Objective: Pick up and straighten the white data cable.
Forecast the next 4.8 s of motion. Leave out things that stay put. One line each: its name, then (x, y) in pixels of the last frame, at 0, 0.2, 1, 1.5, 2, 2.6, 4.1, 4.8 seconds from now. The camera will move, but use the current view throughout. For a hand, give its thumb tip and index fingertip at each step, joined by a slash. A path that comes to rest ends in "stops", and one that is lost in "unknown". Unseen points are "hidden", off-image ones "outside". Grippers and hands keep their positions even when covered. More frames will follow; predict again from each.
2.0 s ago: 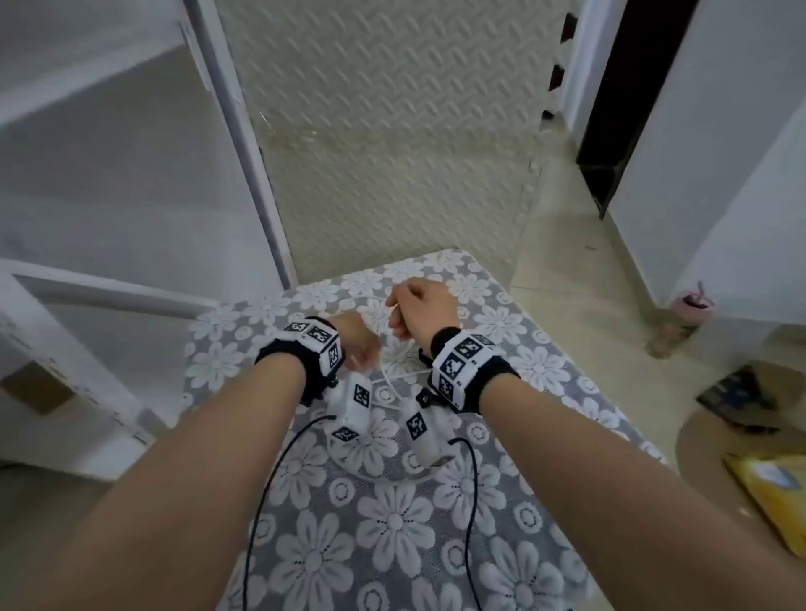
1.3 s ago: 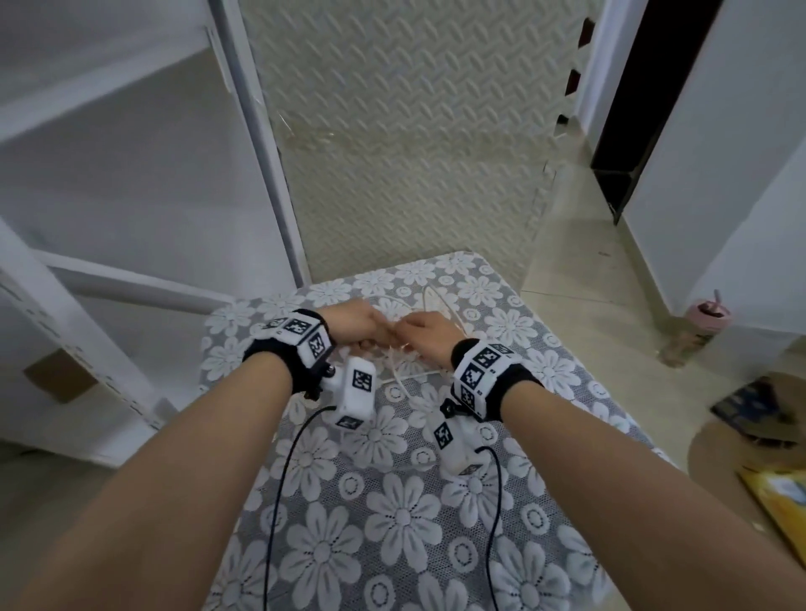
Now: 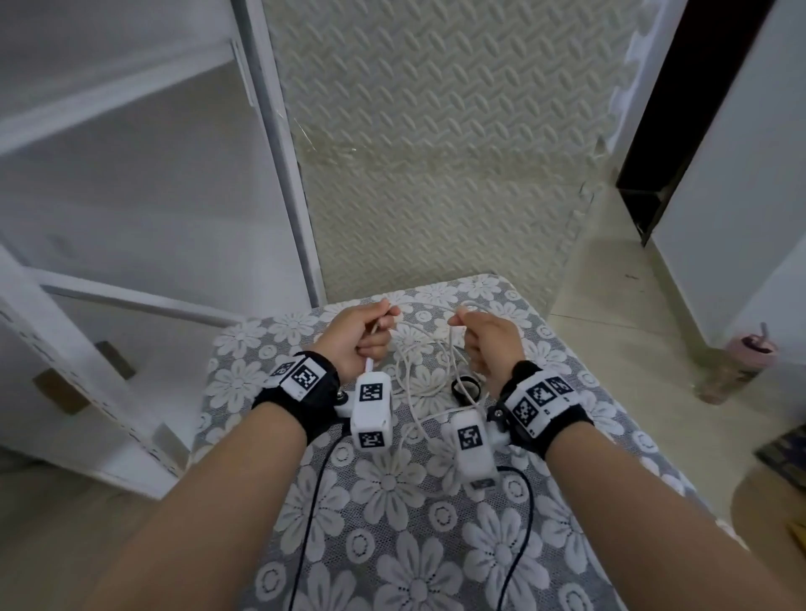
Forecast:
white data cable: (422, 359) (424, 348) (414, 328) (406, 326) (412, 329) (414, 328) (404, 336) (416, 342)
left hand: (388, 303)/(394, 314) (392, 302)/(399, 308) (380, 303)/(387, 303) (364, 299)/(370, 301) (378, 312)/(380, 307) (382, 307)/(386, 304) (399, 324)/(409, 334) (420, 344)/(435, 342)
right hand: (462, 309)/(454, 324) (463, 302)/(461, 318) (453, 295)/(440, 307) (442, 295)/(425, 292) (446, 299)/(433, 303) (454, 295)/(436, 289) (438, 296)/(420, 298) (479, 284)/(465, 285)

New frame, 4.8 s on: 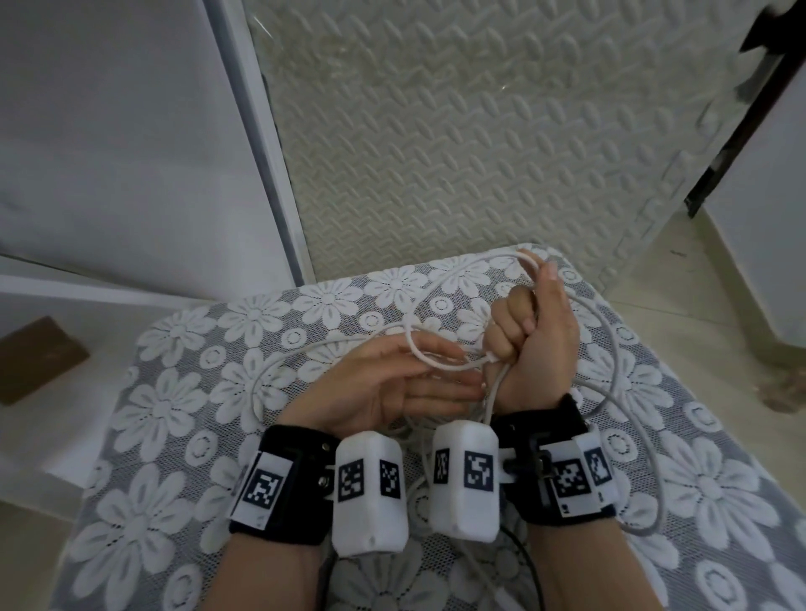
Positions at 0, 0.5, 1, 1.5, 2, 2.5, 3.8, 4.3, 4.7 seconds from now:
white data cable: (435, 360) (439, 363) (448, 358) (436, 351) (430, 355) (436, 348) (417, 362) (408, 369) (406, 362)
left hand: (442, 365)/(467, 361) (458, 380)/(474, 362) (417, 352)/(429, 341) (381, 363)/(383, 338) (370, 303)/(377, 287) (336, 279)/(349, 286) (378, 298)/(415, 288) (387, 299)/(424, 298) (398, 307)/(435, 314)
right hand: (548, 265)/(524, 267) (538, 265)/(511, 258) (562, 267)/(542, 259) (550, 266)/(526, 258) (534, 269)/(511, 263) (545, 267)/(526, 260) (517, 267)/(490, 261) (486, 276)/(459, 275) (472, 280)/(444, 282)

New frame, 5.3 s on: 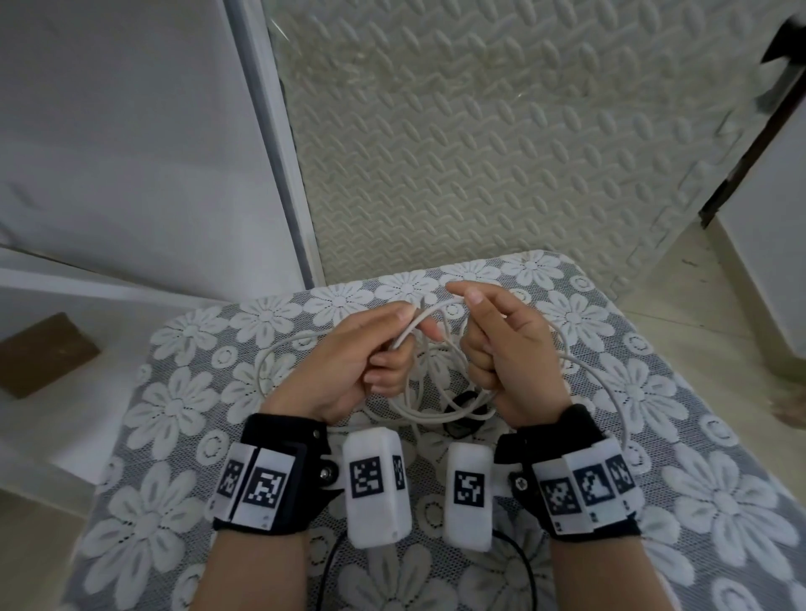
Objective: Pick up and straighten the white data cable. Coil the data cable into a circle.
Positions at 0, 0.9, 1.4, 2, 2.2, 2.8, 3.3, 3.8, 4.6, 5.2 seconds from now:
white data cable: (435, 365) (422, 369) (419, 370) (424, 366) (426, 367) (422, 376) (429, 361) (430, 358) (426, 361) (414, 359)
left hand: (410, 310)/(440, 337) (410, 318)/(447, 339) (406, 319)/(418, 355) (423, 314)/(438, 323) (422, 315)/(439, 313) (427, 312)/(438, 315) (389, 297)/(409, 293) (377, 289)/(396, 287) (349, 285)/(367, 281) (361, 275)/(381, 270)
right hand: (472, 294)/(449, 289) (462, 298)/(439, 292) (458, 299)/(439, 287) (463, 295)/(437, 289) (458, 297)/(434, 296) (440, 300)/(423, 303) (487, 302)/(461, 298) (419, 357)/(420, 312) (563, 298)/(555, 286) (472, 288)/(429, 282)

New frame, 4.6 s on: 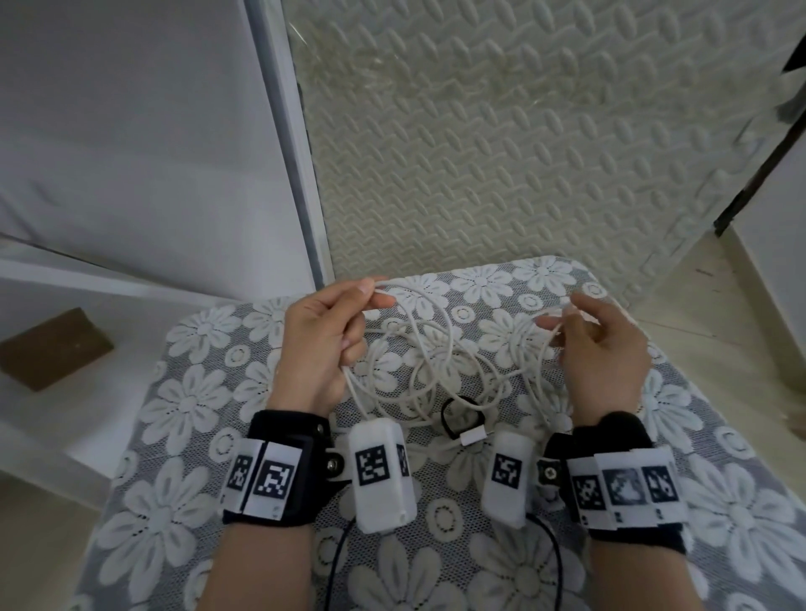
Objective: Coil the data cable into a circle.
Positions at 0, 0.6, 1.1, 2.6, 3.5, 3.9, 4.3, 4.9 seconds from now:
white data cable: (438, 365) (427, 363) (444, 356) (404, 350) (423, 350) (433, 351) (441, 356) (430, 368)
left hand: (364, 288)/(382, 284) (376, 278)/(395, 274) (382, 279)/(400, 266) (312, 273)/(326, 263) (335, 273)/(349, 260) (366, 270)/(382, 258) (379, 279)/(397, 265) (381, 298)/(407, 321)
right hand: (577, 305)/(569, 293) (487, 293)/(443, 286) (477, 301)/(426, 336) (459, 416)/(422, 359) (468, 344)/(439, 328) (477, 319)/(463, 279) (480, 324)/(463, 323) (466, 339)/(466, 367)

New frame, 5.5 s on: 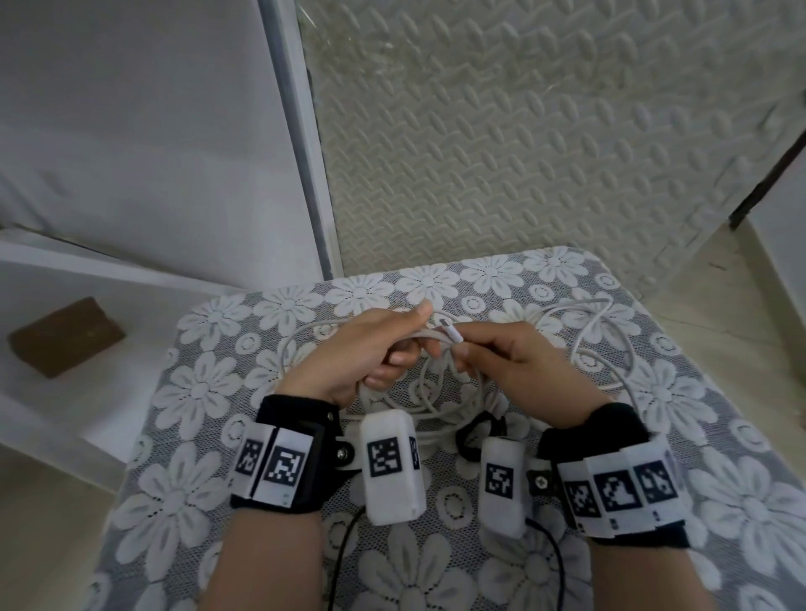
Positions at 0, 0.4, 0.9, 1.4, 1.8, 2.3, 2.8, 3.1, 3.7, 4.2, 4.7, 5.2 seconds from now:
white data cable: (431, 372) (434, 375) (444, 367) (446, 371) (467, 335) (458, 329) (474, 326) (477, 322) (455, 331) (455, 339) (455, 345) (458, 347)
left hand: (430, 301)/(441, 355) (447, 317)/(428, 360) (423, 293)/(414, 332) (448, 312)/(430, 362) (375, 264)/(365, 301) (361, 264)/(357, 298) (378, 269)/(399, 288) (381, 271)/(401, 282) (389, 271)/(402, 282) (393, 296)/(414, 287) (393, 264)/(388, 322) (396, 270)/(415, 312)
right hand: (455, 346)/(443, 365) (444, 346)/(432, 357) (468, 322)/(453, 305) (451, 335)/(433, 311) (504, 291)/(484, 321) (554, 273)/(536, 274) (533, 303)/(508, 275) (519, 302)/(500, 272) (483, 302)/(462, 289) (492, 301)/(467, 293) (490, 306)/(463, 299) (489, 307)/(462, 304)

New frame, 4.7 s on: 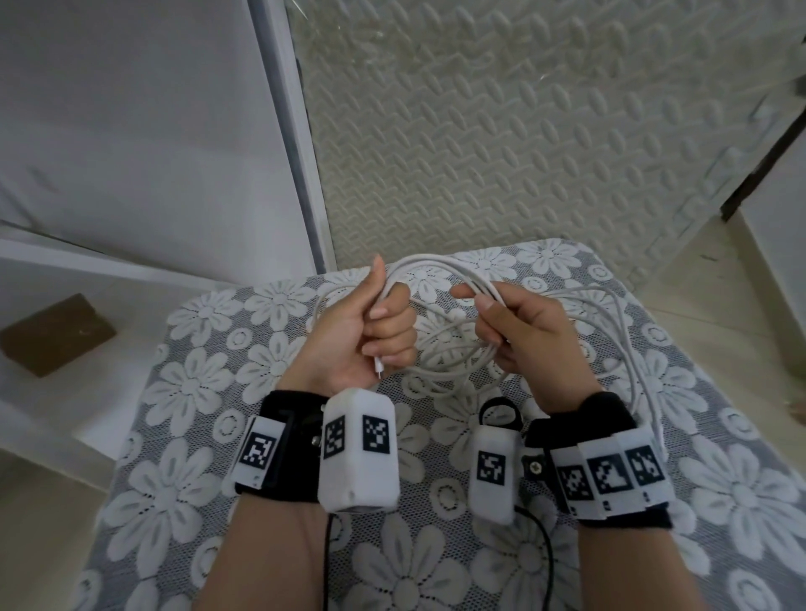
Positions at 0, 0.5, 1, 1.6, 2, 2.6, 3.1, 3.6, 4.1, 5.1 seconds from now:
white data cable: (447, 338) (450, 340) (457, 324) (447, 330) (446, 348) (442, 326) (449, 346) (440, 325) (450, 324) (419, 324)
left hand: (384, 256)/(379, 314) (387, 262)/(406, 304) (353, 251)/(354, 289) (399, 265)/(402, 300) (418, 277)/(398, 320) (390, 258)/(371, 299) (423, 283)/(425, 327) (381, 258)/(378, 298) (353, 247)/(356, 284) (302, 251)/(310, 284)
right hand: (482, 298)/(455, 291) (482, 299)/(455, 296) (497, 285)/(463, 300) (486, 297)/(467, 321) (471, 306)/(456, 332) (474, 299)/(456, 314) (462, 311)/(446, 321) (449, 329)/(445, 328) (503, 281)/(457, 289) (580, 283)/(568, 278)

